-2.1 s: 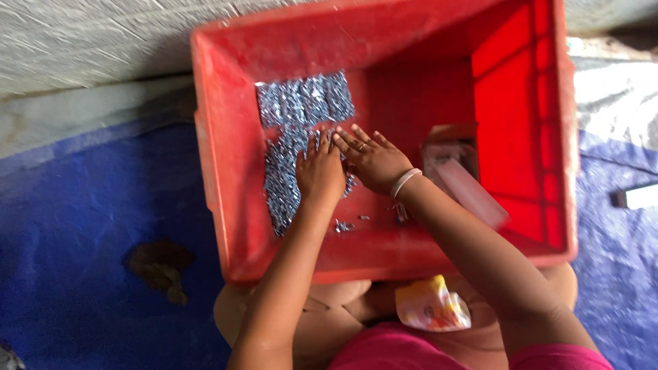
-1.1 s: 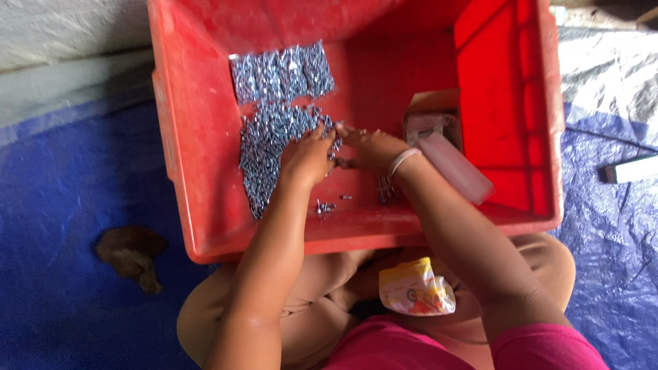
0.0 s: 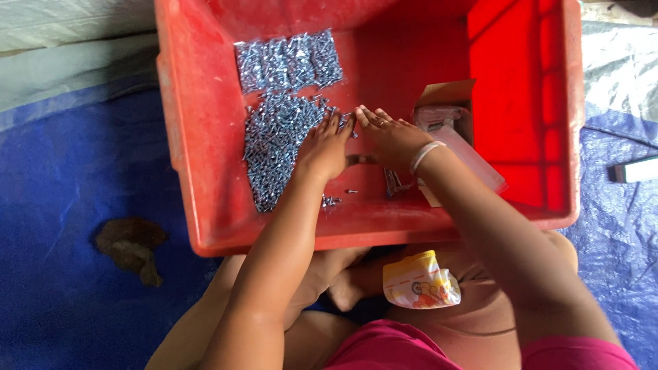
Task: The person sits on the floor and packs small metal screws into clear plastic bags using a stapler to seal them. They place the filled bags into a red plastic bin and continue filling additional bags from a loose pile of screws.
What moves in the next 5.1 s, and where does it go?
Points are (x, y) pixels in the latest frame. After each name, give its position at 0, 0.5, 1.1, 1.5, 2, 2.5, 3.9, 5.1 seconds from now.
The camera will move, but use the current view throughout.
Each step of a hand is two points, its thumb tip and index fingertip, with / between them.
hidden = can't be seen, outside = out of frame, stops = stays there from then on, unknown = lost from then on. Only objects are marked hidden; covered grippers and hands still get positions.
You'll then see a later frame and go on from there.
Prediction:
small clear plastic bag: hidden hidden hidden (462, 187) (485, 183) (503, 161) (422, 154) (406, 125)
stack of empty clear plastic bags: (471, 162) (457, 159) (443, 160) (446, 163) (450, 168) stops
left hand: (361, 158)/(354, 116) (367, 165)/(359, 118) (368, 171)/(365, 128) (367, 173)/(365, 130) (368, 173)/(366, 130) (369, 172)/(365, 134) (411, 151)/(404, 145) (399, 141)/(399, 132)
right hand: (354, 163)/(357, 112) (464, 181)/(460, 161) (445, 165)/(445, 143) (474, 182)/(460, 157) (486, 156)/(465, 139) (498, 132)/(478, 116) (446, 148)/(440, 106) (410, 109)/(414, 102)

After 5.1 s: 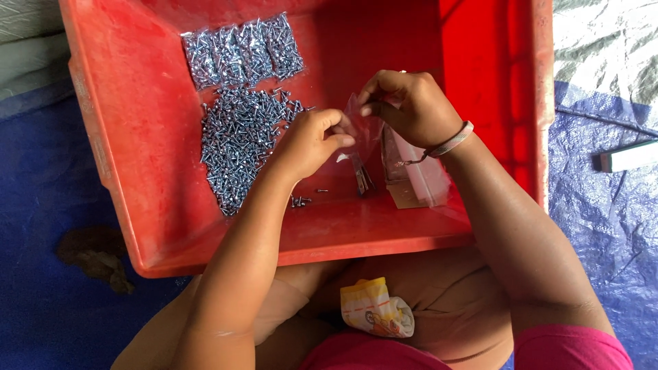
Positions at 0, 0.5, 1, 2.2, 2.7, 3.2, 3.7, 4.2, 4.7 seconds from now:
small clear plastic bag: (358, 128) (353, 110) (362, 117) (375, 124) (375, 137) (381, 131) (372, 123) (302, 74) (329, 83)
left hand: (354, 145)/(353, 135) (352, 144)/(352, 137) (344, 142)/(346, 142) (346, 137)/(343, 140) (363, 158)/(356, 153) (354, 155)/(354, 149) (351, 143)/(338, 140) (275, 69)/(343, 72) (339, 95)/(337, 83)
right hand: (358, 112)/(361, 104) (360, 94)/(375, 93) (377, 96)/(381, 89) (414, 96)/(409, 109) (394, 115)/(389, 116) (408, 101)/(409, 116) (398, 102)/(404, 110) (330, 125)/(319, 84) (342, 115)/(337, 108)

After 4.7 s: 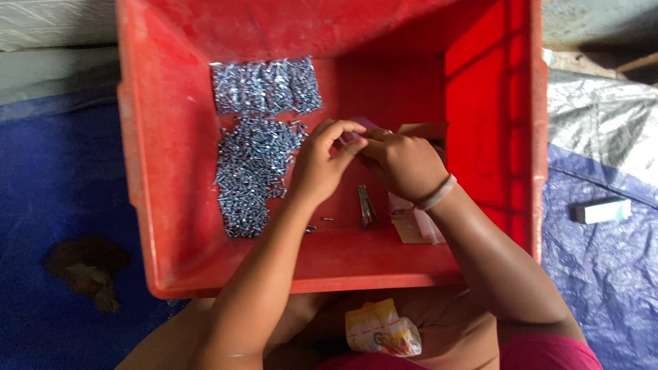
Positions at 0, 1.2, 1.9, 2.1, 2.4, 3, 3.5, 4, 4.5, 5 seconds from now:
small clear plastic bag: (359, 129) (341, 155) (336, 155) (301, 154) (300, 150) (283, 147) (305, 159) (296, 162) (300, 168) (297, 162)
left hand: (369, 143)/(366, 131) (335, 148)/(339, 141) (323, 159)/(328, 153) (284, 169)/(288, 156) (290, 161)/(296, 143) (288, 166)/(300, 163) (290, 163)/(303, 165) (284, 164)/(297, 163) (279, 180)/(299, 164) (291, 182)/(299, 165)
right hand: (367, 157)/(362, 151) (348, 164)/(343, 152) (342, 162)/(343, 166) (325, 190)/(317, 182) (325, 183)/(320, 179) (324, 177)/(315, 165) (315, 186)/(321, 183) (332, 189)/(331, 182) (305, 173)/(313, 168) (318, 186)/(332, 182)

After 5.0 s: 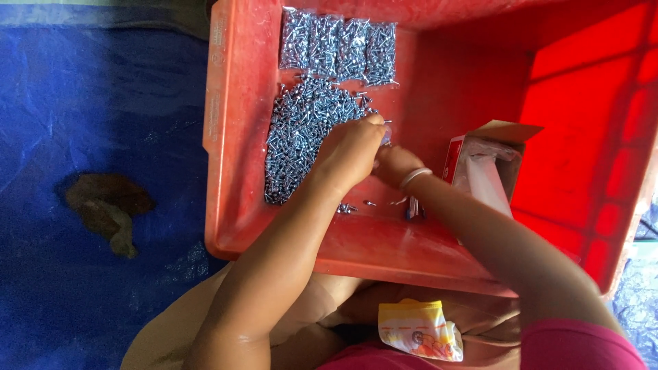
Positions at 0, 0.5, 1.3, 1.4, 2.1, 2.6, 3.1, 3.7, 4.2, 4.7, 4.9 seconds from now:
left hand: (375, 156)/(384, 140) (367, 148)/(383, 137) (369, 148)/(382, 138) (370, 148)/(381, 136) (363, 149)/(379, 141) (368, 149)/(384, 140) (361, 147)/(374, 144) (365, 148)/(381, 142) (366, 150)/(379, 146) (358, 144)/(370, 144) (360, 141)/(372, 143)
right hand: (368, 166)/(381, 164) (375, 183)/(373, 175) (407, 142)/(402, 136) (384, 163)/(382, 155) (398, 161)/(392, 155) (388, 143)/(386, 135) (377, 163)/(377, 164) (392, 174)/(388, 167) (386, 148)/(387, 138) (382, 158)/(385, 159) (382, 161)/(385, 162)

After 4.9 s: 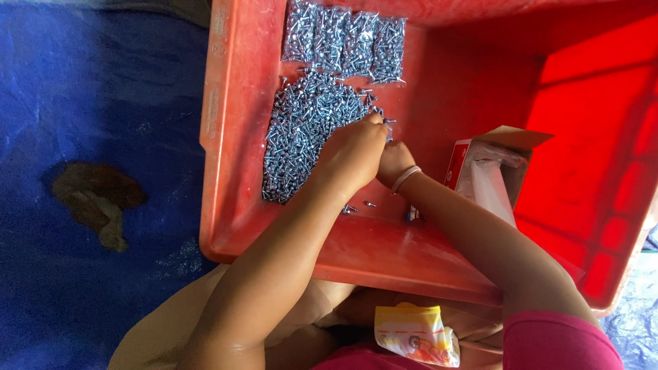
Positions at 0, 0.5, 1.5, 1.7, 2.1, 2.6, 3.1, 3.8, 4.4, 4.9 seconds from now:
left hand: (366, 143)/(378, 145) (375, 149)/(386, 150) (371, 143)/(384, 144) (370, 142)/(383, 140) (370, 143)/(382, 145) (380, 145)/(388, 144) (373, 154)/(379, 131) (361, 145)/(375, 127) (373, 145)/(389, 141) (366, 142)/(390, 128)
right hand: (384, 161)/(386, 162) (400, 146)/(404, 135) (354, 168)/(359, 168) (358, 174)/(362, 172) (408, 182)/(397, 171) (393, 154)/(389, 138) (360, 176)/(368, 173) (377, 171)/(372, 161) (399, 143)/(401, 133) (384, 186)/(379, 185)

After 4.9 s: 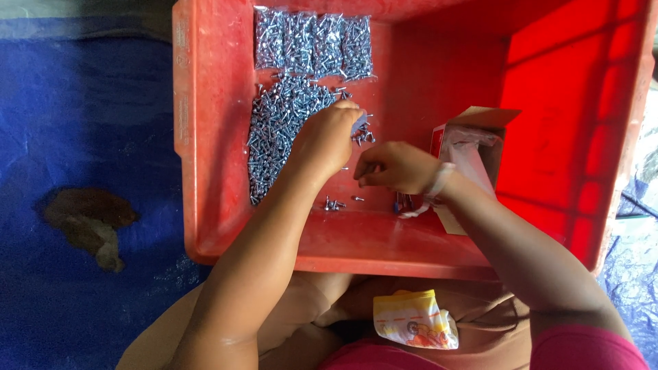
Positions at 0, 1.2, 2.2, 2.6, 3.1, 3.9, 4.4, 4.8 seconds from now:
small clear plastic bag: (359, 122) (361, 132) (361, 129) (365, 127) (363, 136) (368, 143) (361, 136) (361, 134)
left hand: (335, 135)/(357, 119) (338, 141)/(362, 125) (343, 141)/(369, 117) (342, 138)/(373, 112) (366, 141)/(381, 131) (357, 149)/(369, 148) (356, 137)/(367, 136) (351, 135)/(364, 132)
right hand: (361, 177)/(355, 176) (333, 190)/(322, 181) (346, 165)/(340, 165) (359, 195)/(351, 192) (368, 141)/(381, 140) (369, 142)/(384, 136) (367, 142)/(367, 141) (367, 139)/(366, 138)

